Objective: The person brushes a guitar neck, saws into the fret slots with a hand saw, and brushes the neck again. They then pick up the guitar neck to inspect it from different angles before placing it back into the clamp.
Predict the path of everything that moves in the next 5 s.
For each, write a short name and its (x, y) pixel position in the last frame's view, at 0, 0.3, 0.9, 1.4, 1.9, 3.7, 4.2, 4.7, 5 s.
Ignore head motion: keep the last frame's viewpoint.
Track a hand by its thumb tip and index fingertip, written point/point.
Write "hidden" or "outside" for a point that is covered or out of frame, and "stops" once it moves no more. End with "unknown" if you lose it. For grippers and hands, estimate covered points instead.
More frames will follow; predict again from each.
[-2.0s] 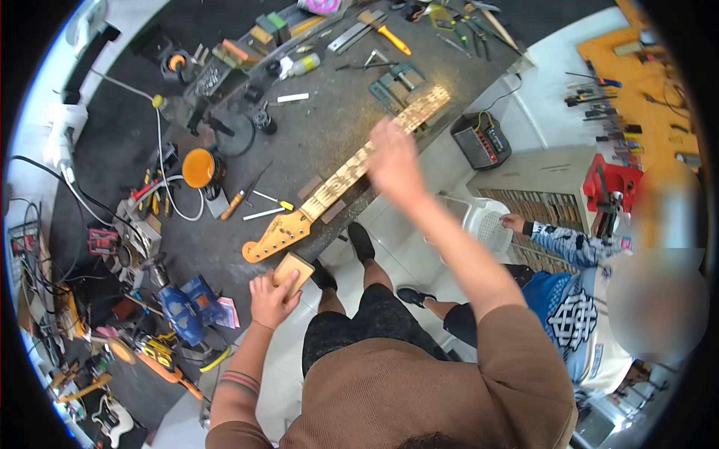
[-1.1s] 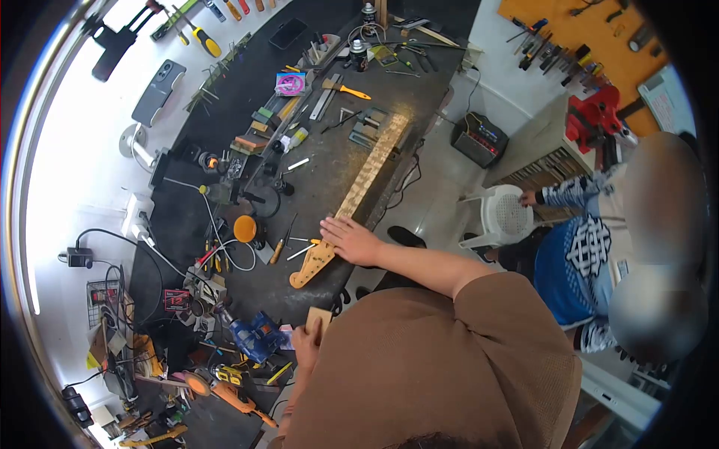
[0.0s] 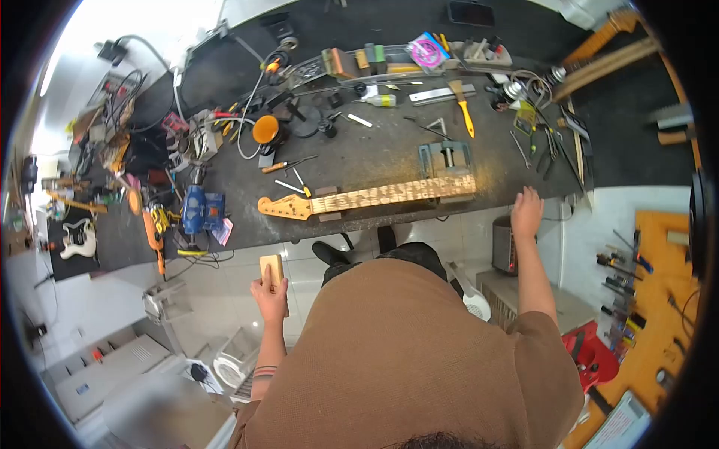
wooden sanding block marked 14: (272, 278) (269, 287) (289, 307) (291, 278) (277, 281) (260, 196) stops
yellow-handled paintbrush: (464, 109) (464, 109) (482, 130) (490, 182) (320, 208) (483, 156) stops
left hand: (285, 279)/(267, 264) (281, 288)/(262, 276) (301, 312)/(286, 297) (303, 284)/(288, 267) (291, 287)/(272, 268) (302, 205)/(287, 200) (446, 236)/(441, 224) (436, 243)/(436, 237) (438, 265)/(433, 263)
right hand: (522, 192)/(526, 186) (480, 139)/(476, 128) (480, 133)/(479, 127) (489, 172)/(491, 177) (308, 212)/(316, 206) (650, 160)/(657, 158) (665, 137)/(672, 142) (586, 169)/(585, 150) (539, 209)/(531, 200)

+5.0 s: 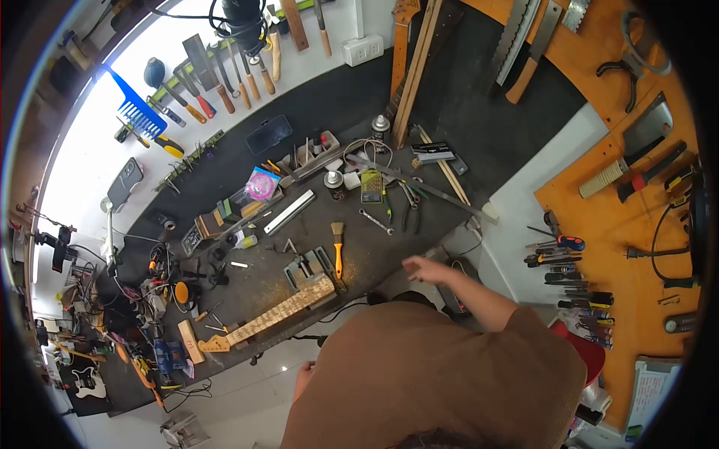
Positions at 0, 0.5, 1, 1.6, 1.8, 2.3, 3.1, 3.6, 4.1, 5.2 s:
left hand: (319, 361)/(320, 359) (318, 355)/(315, 355) outside outside outside outside (340, 337)/(329, 344) (341, 336)/(344, 341) (337, 359)/(333, 361) (317, 360)/(319, 373)
right hand: (408, 270)/(402, 263) (429, 296)/(424, 290) (421, 318)/(421, 317) (426, 337)/(428, 336) (420, 327)/(420, 328) (414, 319)/(416, 320) (531, 91)/(541, 85) (505, 74)/(522, 73) (373, 239)/(378, 245) (398, 264)/(395, 256)

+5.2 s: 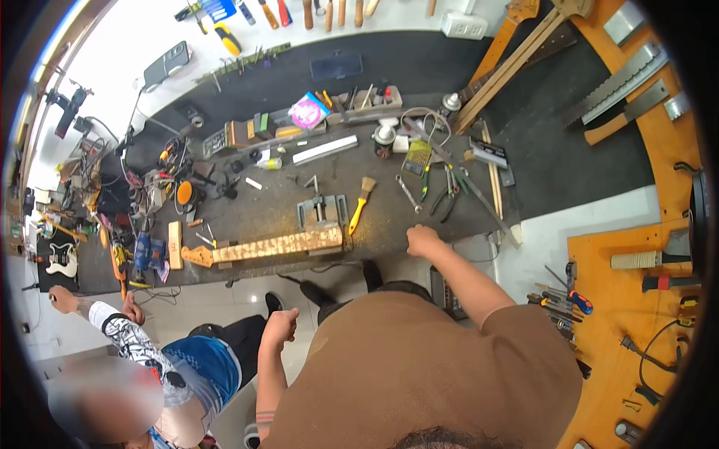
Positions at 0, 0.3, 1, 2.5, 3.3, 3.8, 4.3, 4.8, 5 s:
wooden-handled fret saw: (631, 111) (631, 111) (631, 111) (202, 286) (226, 283) (225, 277) (226, 284) (220, 280) (223, 277)
left hand: (296, 309)/(293, 323) (291, 306)/(289, 322) (301, 308)/(298, 316) (211, 307)/(209, 304) (230, 313)/(222, 297) stops
right hand: (413, 245)/(413, 235) (414, 244)/(412, 235) (386, 227)/(394, 228) (246, 302)/(241, 299) (230, 267)/(218, 261) stops

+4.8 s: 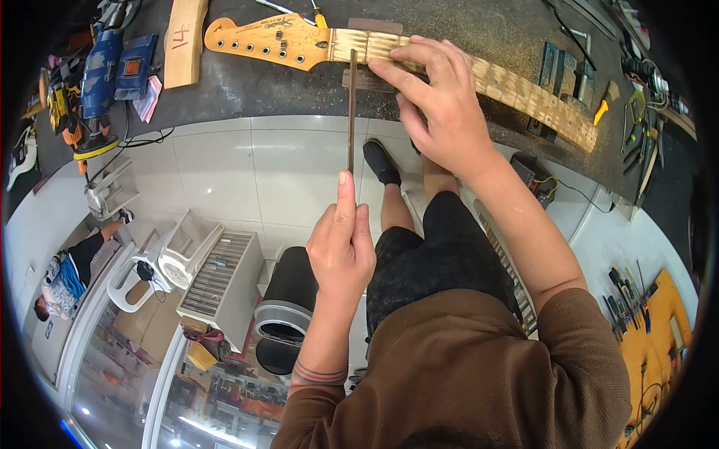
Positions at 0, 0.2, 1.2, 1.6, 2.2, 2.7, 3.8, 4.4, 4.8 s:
wooden-handled fret saw: (352, 123) (359, 117) (365, 56) (366, 57) (359, 97) (358, 101) (383, 135) (398, 58) (402, 38)
left hand: (355, 205)/(339, 167) (358, 200)/(346, 162) (365, 156)/(354, 106) (366, 158)/(357, 108) (361, 171)/(354, 124) (360, 174)/(351, 132) (374, 213)/(371, 174) (390, 151)/(388, 102) (396, 138)/(394, 84)
right hand: (412, 94)/(378, 64) (413, 96)/(375, 68) (414, 99)/(376, 67) (414, 99)/(378, 64) (414, 99)/(379, 67) (417, 99)/(383, 68) (442, 98)/(407, 74) (444, 102)/(410, 74) (447, 102)/(413, 71)

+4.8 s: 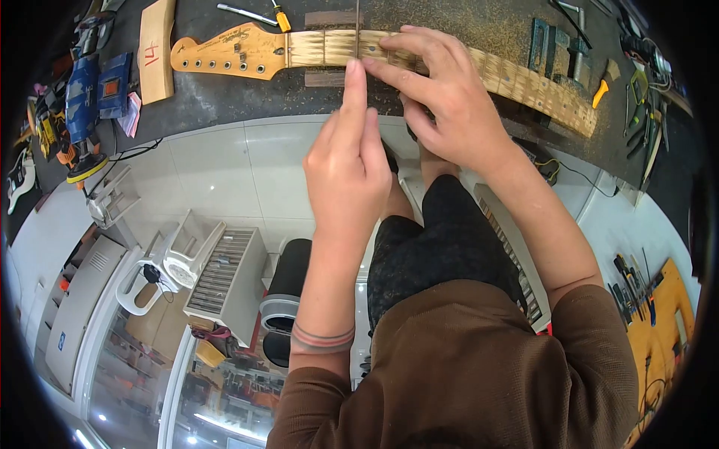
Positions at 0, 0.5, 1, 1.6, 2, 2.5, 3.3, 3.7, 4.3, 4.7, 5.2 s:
wooden-handled fret saw: (357, 28) (355, 71) (352, 143) (380, 130) (382, 124) (378, 158) (404, 143) (416, 69) (399, 161) (425, 146) (436, 102)
left hand: (363, 136)/(351, 80) (357, 165)/(346, 119) (361, 222)/(346, 186) (378, 207)/(371, 167) (382, 197)/(376, 156) (376, 227)/(372, 190) (399, 219)/(397, 178) (412, 163)/(408, 113) (395, 230)/(394, 194) (415, 222)/(418, 185) (431, 187)/(433, 143)
right hand: (418, 91)/(373, 62) (421, 90)/(375, 62) (430, 99)/(401, 85) (438, 97)/(400, 73) (444, 93)/(406, 67) (452, 95)/(417, 68) (462, 104)/(428, 78) (466, 101)/(434, 74) (477, 100)/(446, 75) (485, 109)/(455, 82) (485, 110)/(458, 83)

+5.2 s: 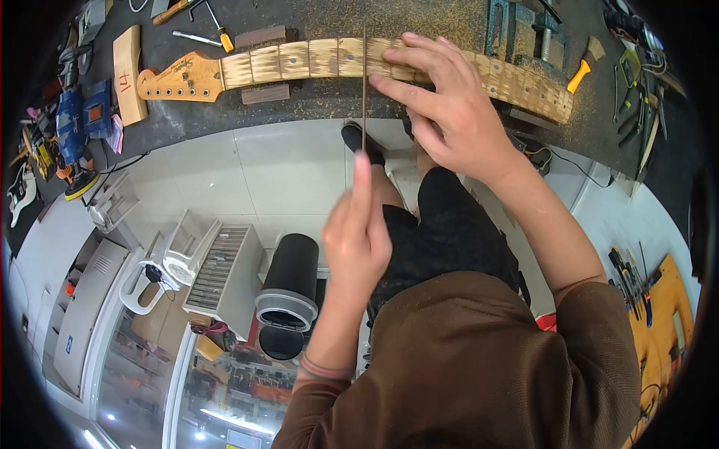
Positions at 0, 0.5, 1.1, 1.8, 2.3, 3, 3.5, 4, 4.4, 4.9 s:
wooden-handled fret saw: (364, 103) (364, 77) (380, 150) (389, 125) (388, 121) (406, 149) (414, 102) (417, 89) (403, 171) (424, 148)
left hand: (367, 190)/(358, 146) (372, 173)/(361, 128) (376, 227)/(369, 194) (387, 203)/(382, 163) (389, 194)/(383, 153) (398, 225)/(396, 192) (410, 186)/(409, 144) (414, 183)/(414, 138) (401, 237)/(400, 206) (416, 224)/(419, 191)
right hand: (420, 104)/(378, 81) (422, 103)/(379, 78) (444, 105)/(402, 81) (441, 108)/(403, 83) (444, 106)/(406, 82) (463, 113)/(423, 87) (466, 120)/(431, 87) (461, 110)/(425, 87) (475, 119)/(441, 87) (478, 113)/(446, 92)

